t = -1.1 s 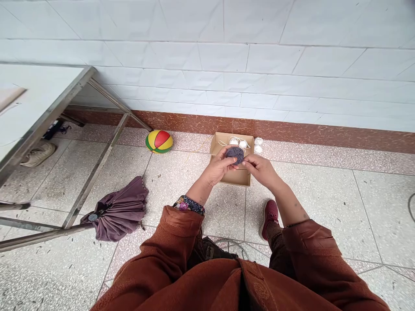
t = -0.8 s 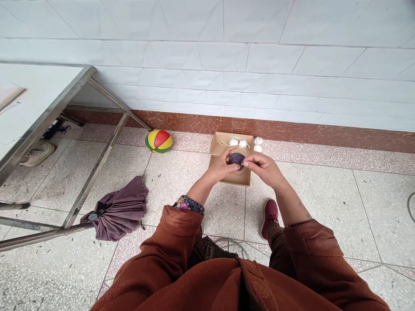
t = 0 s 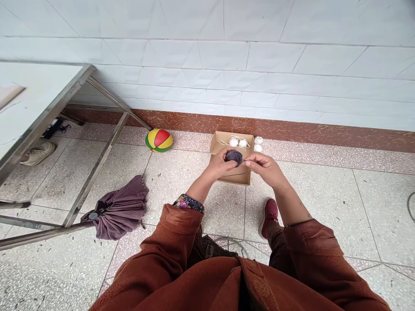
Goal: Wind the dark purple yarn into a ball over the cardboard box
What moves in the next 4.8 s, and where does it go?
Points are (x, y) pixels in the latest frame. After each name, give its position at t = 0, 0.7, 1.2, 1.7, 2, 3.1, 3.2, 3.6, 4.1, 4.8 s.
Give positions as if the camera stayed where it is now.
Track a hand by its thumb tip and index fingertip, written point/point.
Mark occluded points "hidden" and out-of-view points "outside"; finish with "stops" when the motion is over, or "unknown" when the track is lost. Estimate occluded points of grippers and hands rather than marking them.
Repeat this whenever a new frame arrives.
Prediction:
large dark purple yarn ball: (233, 158) (233, 154) (244, 162) (243, 169) (242, 159) (234, 154) (236, 158) (240, 158) (245, 167) (234, 153)
left hand: (237, 164)/(236, 152) (236, 157)/(237, 148) (241, 169)/(247, 148) (244, 177)/(248, 153) (240, 165)/(245, 148) (237, 158)/(234, 152) (240, 164)/(237, 152) (240, 164)/(244, 151) (249, 172)/(247, 157) (241, 154)/(233, 150)

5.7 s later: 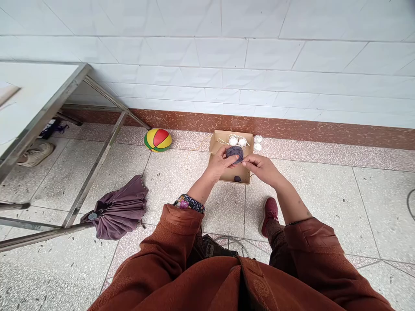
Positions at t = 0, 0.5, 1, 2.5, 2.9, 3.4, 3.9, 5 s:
large dark purple yarn ball: (234, 154) (246, 163) (242, 166) (246, 167) (234, 154) (242, 158) (242, 164) (233, 152)
left hand: (240, 157)/(236, 151) (245, 168)/(247, 150) (245, 174)/(245, 159) (246, 174)/(245, 163) (238, 156)/(233, 151) (240, 161)/(240, 154) (245, 171)/(243, 160) (236, 156)/(236, 150)
right hand: (242, 163)/(243, 168) (248, 155)/(249, 160) (245, 158)/(246, 162) (248, 155)/(249, 160) (238, 171)/(239, 174) (247, 155)/(248, 160) (247, 155)/(248, 160) (241, 166)/(242, 170)

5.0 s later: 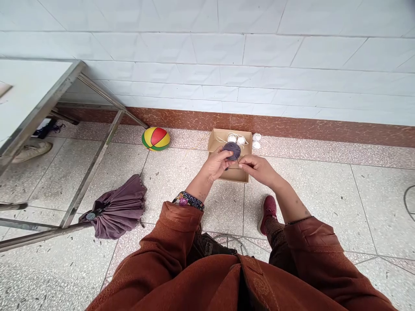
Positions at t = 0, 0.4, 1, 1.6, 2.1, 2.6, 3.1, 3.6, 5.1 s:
large dark purple yarn ball: (231, 151) (244, 163) (242, 166) (232, 155) (239, 156) (234, 156) (232, 148) (237, 160) (238, 154)
left hand: (234, 155)/(234, 149) (240, 167)/(246, 151) (243, 173)/(246, 154) (238, 159)/(235, 150) (236, 157)/(242, 148) (239, 160)/(237, 150) (229, 148)/(232, 146) (241, 164)/(241, 154) (236, 156)/(239, 149)
right hand: (239, 165)/(240, 169) (247, 154)/(248, 159) (249, 152)/(249, 157) (240, 164)/(240, 168) (247, 154)/(246, 159) (241, 161)/(241, 165) (242, 158)/(241, 161) (245, 154)/(246, 158) (243, 155)/(244, 161)

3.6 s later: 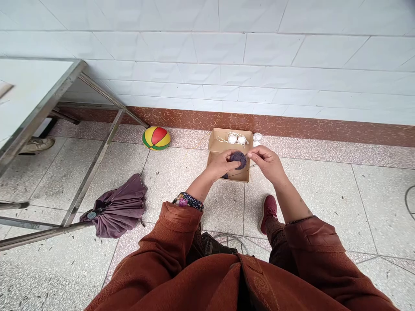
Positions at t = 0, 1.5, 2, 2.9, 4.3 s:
large dark purple yarn ball: (237, 160) (238, 153) (242, 165) (245, 167) (227, 143)
left hand: (242, 164)/(242, 153) (237, 156)/(240, 148) (245, 172)/(245, 150) (244, 172)/(248, 150) (229, 146)/(227, 140)
right hand: (246, 154)/(247, 158) (243, 155)/(245, 160) (245, 153)/(246, 158) (250, 149)/(250, 154) (238, 161)/(241, 166)

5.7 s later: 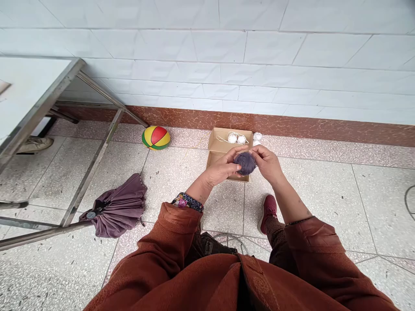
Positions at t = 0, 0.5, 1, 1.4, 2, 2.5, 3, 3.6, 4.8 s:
large dark purple yarn ball: (245, 162) (233, 152) (240, 155) (233, 153) (233, 150) (245, 162) (233, 152) (236, 153) (235, 155)
left hand: (243, 168)/(248, 150) (239, 158)/(236, 146) (239, 162)/(243, 150) (238, 159)/(234, 145) (234, 153)/(234, 146) (242, 168)/(247, 150) (238, 157)/(234, 148) (238, 158)/(240, 147) (240, 160)/(239, 149)
right hand: (247, 151)/(248, 157) (239, 163)/(240, 167) (246, 155)/(247, 159) (241, 162)/(242, 165) (240, 161)/(242, 165) (248, 151)/(250, 157) (239, 165)/(241, 169) (244, 156)/(245, 161) (242, 159)/(243, 164)

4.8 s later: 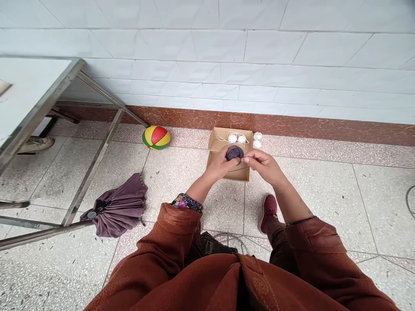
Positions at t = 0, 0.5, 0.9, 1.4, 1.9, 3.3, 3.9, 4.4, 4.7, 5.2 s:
large dark purple yarn ball: (235, 155) (244, 161) (236, 153) (239, 158) (244, 160) (232, 149) (247, 162) (234, 156) (247, 167) (230, 152)
left hand: (241, 160)/(239, 149) (240, 164)/(251, 151) (232, 154)/(239, 142) (242, 166)/(241, 153) (240, 166)/(247, 151) (234, 156)/(231, 145) (243, 171)/(248, 149) (238, 164)/(236, 151) (244, 174)/(248, 149) (233, 158)/(229, 148)
right hand: (242, 159)/(243, 163) (248, 149)/(250, 157) (244, 154)/(244, 158) (247, 154)/(249, 158) (248, 150)/(249, 156) (234, 168)/(238, 172) (248, 151)/(250, 157) (242, 159)/(242, 164) (247, 151)/(249, 157) (232, 169)/(235, 173)

